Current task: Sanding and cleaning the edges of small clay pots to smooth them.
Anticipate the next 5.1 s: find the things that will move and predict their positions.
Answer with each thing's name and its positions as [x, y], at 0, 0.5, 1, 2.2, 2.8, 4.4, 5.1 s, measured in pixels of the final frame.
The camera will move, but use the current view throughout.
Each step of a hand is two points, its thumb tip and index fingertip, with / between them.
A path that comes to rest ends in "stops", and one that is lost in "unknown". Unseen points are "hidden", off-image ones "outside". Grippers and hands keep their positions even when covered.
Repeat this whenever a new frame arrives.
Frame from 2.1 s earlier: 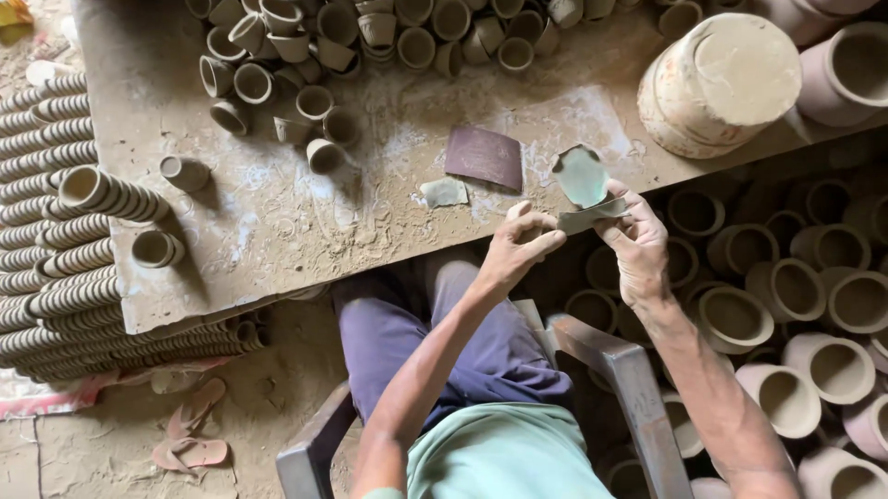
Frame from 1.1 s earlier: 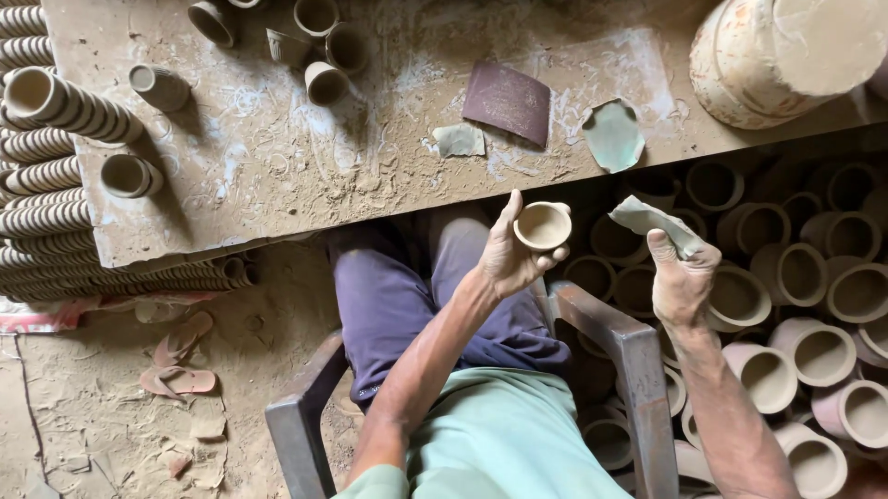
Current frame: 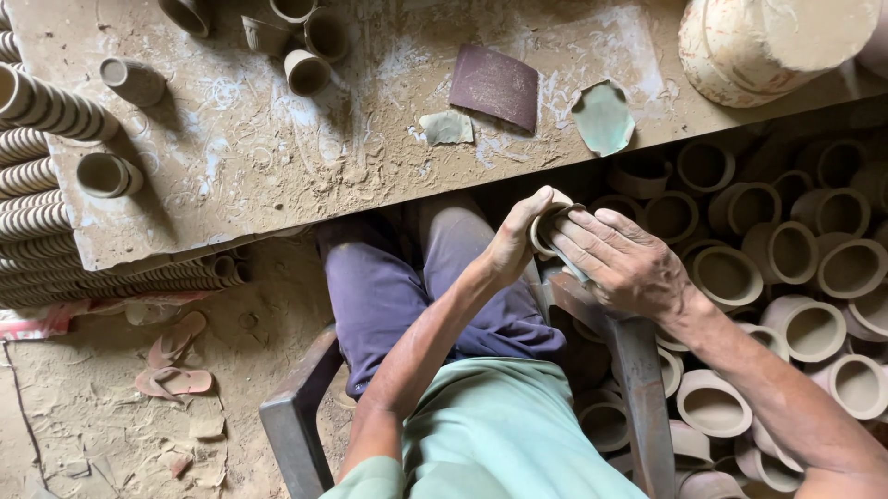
small clay pot: [551, 230] [563, 213] [555, 193] [547, 199] [559, 195] [556, 172] [582, 186]
folded grey-green sandpaper piece: [570, 252] [570, 257] [582, 241] [551, 219] [565, 246] hidden [590, 207]
left hand: [545, 189]/[573, 211] [558, 175]/[575, 194] [549, 158]/[575, 183] [556, 160]/[570, 185] [546, 156]/[575, 180] [554, 146]/[564, 138] [578, 141]/[597, 161]
right hand: [561, 266]/[556, 229] [564, 248]/[556, 225] [575, 230]/[560, 209] [569, 220]/[557, 190] [553, 246]/[548, 213] unknown

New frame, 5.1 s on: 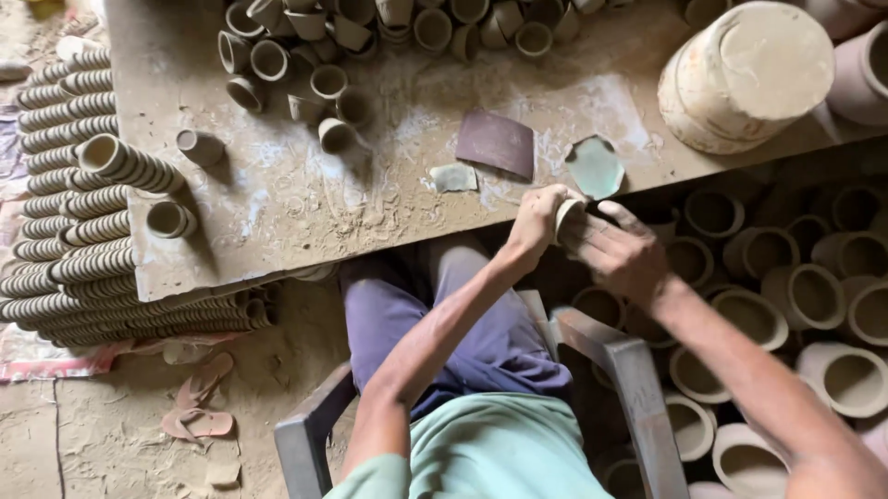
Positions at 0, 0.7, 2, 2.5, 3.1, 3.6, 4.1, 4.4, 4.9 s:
small clay pot: [566, 220] [578, 220] [602, 210] [593, 217] [571, 201] [556, 224] [542, 246] [548, 241] [560, 220]
folded grey-green sandpaper piece: [572, 238] [586, 241] [609, 216] [630, 220] [647, 223] [660, 234] [588, 231] [556, 276] [565, 234]
left hand: [558, 181]/[579, 198] [573, 182]/[588, 200] [598, 190]/[609, 201] [587, 189]/[606, 208] [577, 182]/[582, 187] [523, 217]/[543, 233] [531, 219]/[557, 227] [541, 213]/[559, 227] [554, 201]/[568, 201]
right hand: [574, 232]/[573, 225] [581, 235]/[575, 227] [598, 242]/[590, 237] [594, 253]/[590, 249] [662, 222]/[641, 216] [675, 238]/[650, 235] [595, 259]/[584, 239] [542, 277]/[544, 261] [563, 244]/[558, 236]

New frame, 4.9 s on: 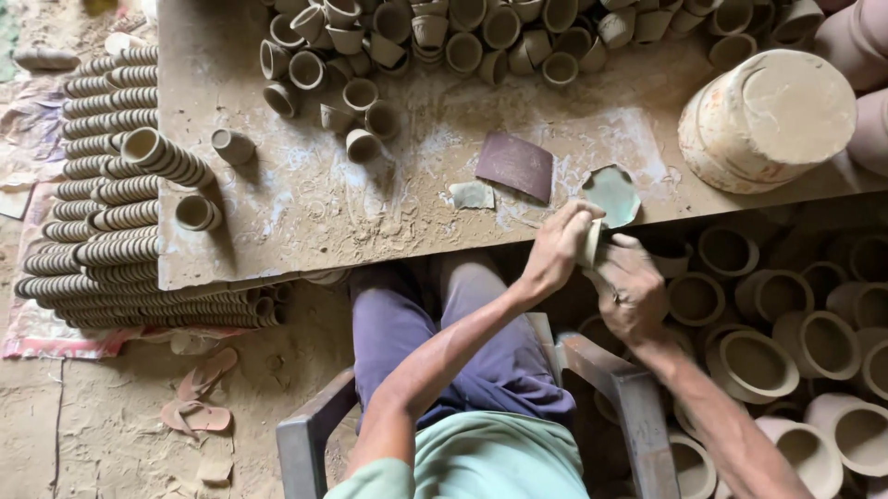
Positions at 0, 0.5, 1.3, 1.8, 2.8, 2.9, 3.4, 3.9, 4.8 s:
small clay pot: [590, 241] [596, 245] [609, 248] [604, 250] [603, 240] [592, 235] [546, 236] [559, 259] [557, 241]
folded grey-green sandpaper piece: [594, 255] [617, 260] [613, 276] [621, 264] [626, 259] [611, 252] [645, 249] [565, 272] [614, 240]
left hand: [586, 222]/[599, 224] [606, 225]/[615, 225] [611, 227]/[624, 229] [608, 235]/[619, 227] [621, 227]/[619, 210] [614, 233]/[613, 212] [539, 203]/[560, 220] [555, 224]/[578, 243] [553, 209]/[570, 225]
right hand: [591, 264]/[587, 256] [621, 272]/[604, 256] [612, 261]/[604, 261] [620, 273]/[606, 276] [637, 242]/[621, 231] [631, 239]/[616, 236] [650, 258]/[637, 252] [568, 281]/[556, 260] [617, 257]/[600, 237]

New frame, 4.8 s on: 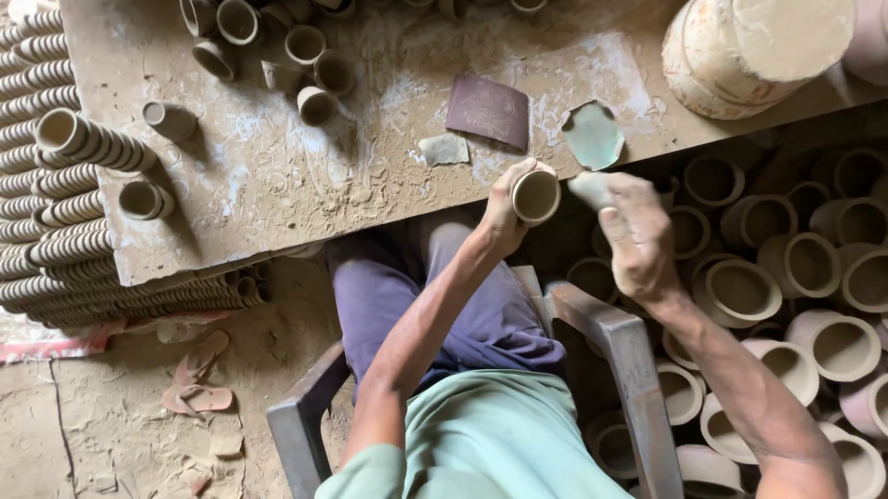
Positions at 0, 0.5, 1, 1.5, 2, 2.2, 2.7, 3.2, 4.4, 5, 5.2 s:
small clay pot: [536, 195] [554, 206] [560, 192] [550, 181] [552, 183] [552, 191] [547, 186] hidden [553, 238] [544, 228] [558, 236]
folded grey-green sandpaper piece: [594, 191] [562, 223] [563, 222] [577, 204] [591, 193] [621, 159] [564, 201] [616, 168] [585, 226] [576, 224] [599, 213]
left hand: [528, 161]/[547, 176] [549, 165]/[568, 186] [549, 151]/[571, 173] [544, 152]/[565, 167] [541, 154]/[559, 167] [543, 162]/[558, 178] [533, 149]/[559, 166] [553, 146]/[545, 143] [543, 212]/[568, 231] [533, 209]/[554, 225] [548, 221]/[574, 224]
right hand: [599, 210]/[579, 188] [551, 234]/[551, 213] [569, 234]/[551, 210] [589, 204]/[576, 185] [610, 208]/[593, 219] [630, 179]/[625, 142] [565, 208]/[556, 183] [649, 159]/[615, 151] [591, 245]/[584, 220] [582, 241]/[567, 222] [613, 230]/[602, 205]

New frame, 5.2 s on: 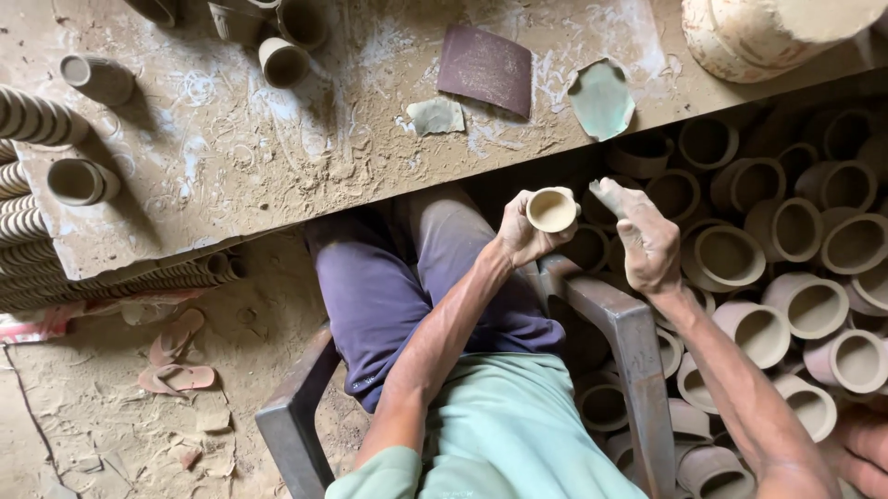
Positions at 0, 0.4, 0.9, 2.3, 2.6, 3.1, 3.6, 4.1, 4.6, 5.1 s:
small clay pot: [551, 211] [581, 223] [577, 213] [590, 183] [591, 183] [566, 168] [582, 188] [589, 191] [596, 173] [597, 158]
folded grey-green sandpaper piece: [605, 195] [610, 214] [615, 221] [587, 208] [589, 205] [655, 190] [586, 213] [593, 217] [625, 197] [654, 180]
left hand: [541, 194]/[569, 198] [558, 205]/[593, 195] [563, 179]/[591, 191] [585, 156]/[596, 176] [592, 149]/[601, 174] [556, 129]/[582, 146] [579, 147]/[599, 169] [590, 169]/[597, 178] [600, 147]/[601, 163] [615, 145]/[605, 135]
right hand: [621, 216]/[608, 186] [615, 245]/[610, 213] [616, 252]/[615, 222] [594, 218]/[577, 241] [588, 223]/[588, 223] [679, 202]/[642, 203] [580, 222]/[581, 209] [598, 215]/[573, 208] [582, 212]/[578, 203] [679, 195]/[651, 198]

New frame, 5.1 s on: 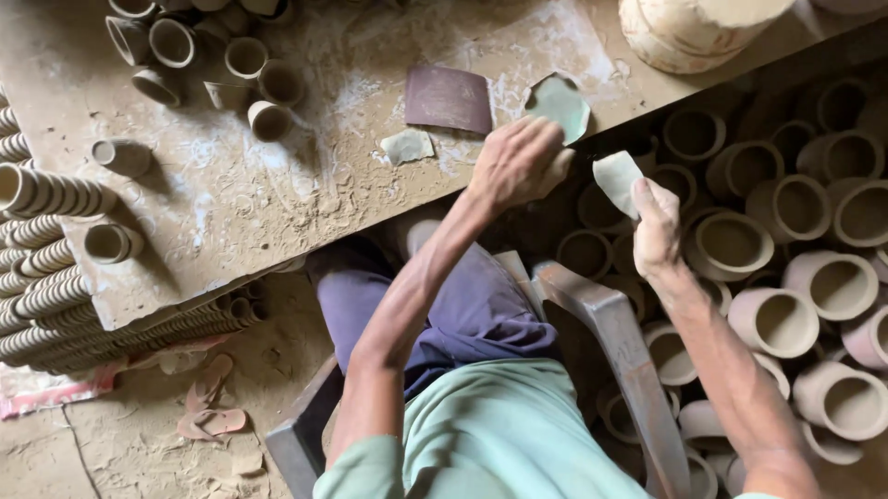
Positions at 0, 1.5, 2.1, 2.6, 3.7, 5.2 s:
small clay pot: [552, 169] [577, 205] [582, 233] [563, 181] [565, 170] [543, 228]
folded grey-green sandpaper piece: [619, 182] [594, 226] [605, 238] [569, 198] [622, 190] [634, 211]
left hand: [566, 155]/[556, 148] [576, 203]/[581, 185] [595, 225]/[601, 201] [552, 139]/[581, 163] [561, 139]/[575, 157] [525, 190]/[564, 219]
right hand: [644, 193]/[621, 199] [591, 229]/[590, 252] [619, 200]/[592, 205] [565, 206]/[567, 199] [642, 178]/[612, 164] [642, 224]/[635, 193]

